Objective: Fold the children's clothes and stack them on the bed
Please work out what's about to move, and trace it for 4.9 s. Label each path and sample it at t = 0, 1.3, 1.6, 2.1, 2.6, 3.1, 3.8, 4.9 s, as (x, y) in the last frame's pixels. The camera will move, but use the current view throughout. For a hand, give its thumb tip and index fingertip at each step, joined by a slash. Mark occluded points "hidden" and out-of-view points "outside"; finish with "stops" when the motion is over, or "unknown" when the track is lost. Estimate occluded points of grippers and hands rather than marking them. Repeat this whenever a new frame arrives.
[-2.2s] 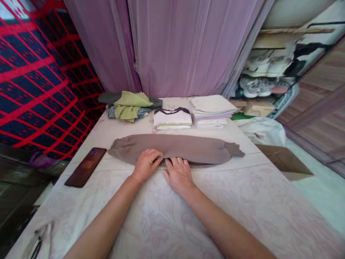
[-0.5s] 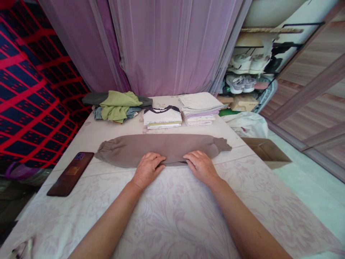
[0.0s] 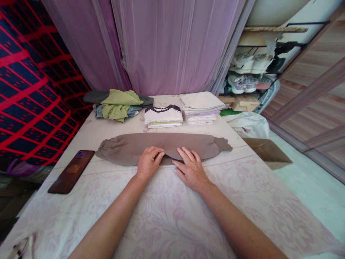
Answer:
left hand: (163, 153)/(164, 153) (162, 152)/(164, 153) (160, 156)/(163, 155) (159, 160)/(162, 158) (157, 163)/(161, 161) (158, 164)/(162, 162) (153, 166)/(158, 159) (154, 153)/(150, 143)
right hand: (176, 169)/(173, 163) (157, 174)/(157, 168) (148, 177)/(152, 164) (157, 181)/(157, 165) (187, 161)/(185, 155) (192, 162)/(185, 160) (166, 162)/(163, 151) (167, 164)/(163, 154)

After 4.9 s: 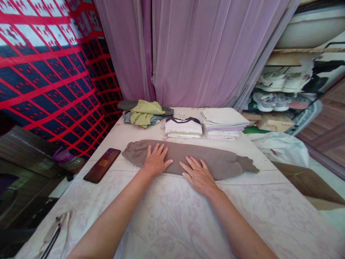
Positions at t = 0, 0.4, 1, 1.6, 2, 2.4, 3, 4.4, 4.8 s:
left hand: (173, 160)/(169, 150) (173, 160)/(173, 150) (188, 169)/(182, 155) (187, 168)/(183, 155) (210, 173)/(209, 162) (210, 173)/(208, 159) unknown
right hand: (184, 173)/(180, 163) (182, 172)/(180, 162) (238, 157)/(239, 157) (244, 155)/(244, 150) (249, 154)/(249, 147) (220, 159)/(217, 151) (250, 160)/(251, 161) (238, 156)/(241, 150) (230, 159)/(236, 155)

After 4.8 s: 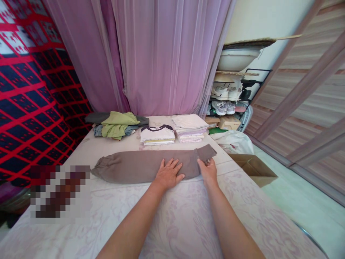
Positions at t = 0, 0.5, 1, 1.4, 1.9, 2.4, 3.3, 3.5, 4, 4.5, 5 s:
gray-brown children's sweatpants: (157, 163) (158, 165) (160, 164) (159, 164) (159, 164) (158, 164) (161, 166) (161, 166) (166, 166) stops
left hand: (185, 175)/(183, 164) (143, 174)/(141, 162) (103, 168)/(87, 169) (104, 168)/(103, 167) (112, 160)/(108, 159) (119, 150)/(113, 147) unknown
right hand: (198, 158)/(203, 154) (202, 160)/(208, 156) (164, 167)/(164, 153) (142, 179)/(140, 170) (141, 178)/(140, 170) (136, 183)/(132, 173) (142, 163)/(137, 158) (149, 154)/(145, 152) (157, 157)/(158, 151) (160, 159)/(156, 151) (154, 150)/(141, 146)

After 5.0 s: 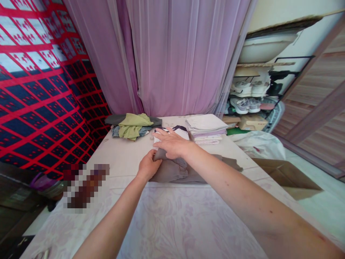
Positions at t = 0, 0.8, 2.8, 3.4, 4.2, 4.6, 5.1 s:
gray-brown children's sweatpants: (181, 169) (164, 116) (182, 163) (184, 165) stops
left hand: (160, 160)/(160, 156) (160, 162)/(152, 157) (164, 181)/(165, 175) (161, 179)/(162, 177) (161, 183)/(163, 182) (167, 189)/(170, 178) (170, 189)/(168, 173)
right hand: (169, 152)/(155, 147) (169, 78)/(169, 72) (231, 160)/(230, 156) (204, 179)/(199, 176) (206, 181)/(200, 180) (196, 173)/(192, 164) (181, 164)/(178, 161)

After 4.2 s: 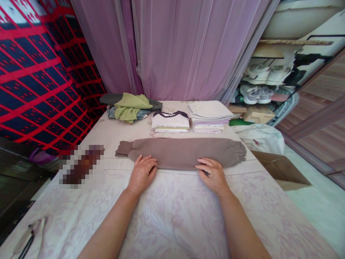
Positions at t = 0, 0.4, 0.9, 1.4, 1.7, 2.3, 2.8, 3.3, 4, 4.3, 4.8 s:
left hand: (155, 167)/(157, 166) (161, 173)/(164, 163) (163, 173)/(163, 159) (158, 169)/(160, 161) (156, 137)/(160, 135) (161, 139)/(165, 140) (156, 140)/(161, 142) (161, 140)/(158, 142) (156, 146)/(157, 139) (155, 150)/(157, 145) (149, 165)/(152, 160)
right hand: (201, 168)/(195, 167) (192, 161)/(189, 152) (177, 151)/(174, 148) (168, 145)/(165, 145) (169, 147)/(165, 146) (169, 143)/(165, 142) (169, 143)/(167, 143) (168, 140)/(168, 138) (168, 150)/(168, 141) (170, 164)/(168, 160) (173, 166)/(170, 166)

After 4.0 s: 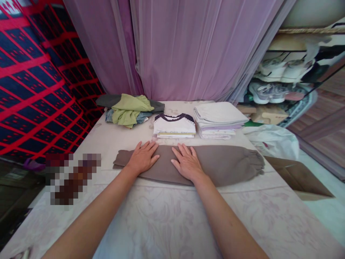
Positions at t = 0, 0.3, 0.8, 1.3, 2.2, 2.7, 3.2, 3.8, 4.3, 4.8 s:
left hand: (158, 156)/(159, 147) (158, 162)/(160, 155) (151, 180)/(154, 173) (149, 181)/(151, 177) (118, 165)/(117, 165) (113, 168)/(113, 166) (146, 171)/(143, 157) (172, 179)/(173, 165) (217, 184)/(215, 171) (205, 149)/(202, 144)
right hand: (173, 160)/(172, 150) (176, 179)/(172, 174) (179, 182)/(175, 181) (178, 183)/(175, 181) (161, 179)/(158, 168) (160, 179)/(157, 168) (162, 178)/(159, 169) (251, 164)/(267, 166) (249, 161)/(255, 161) (252, 161)/(257, 160)

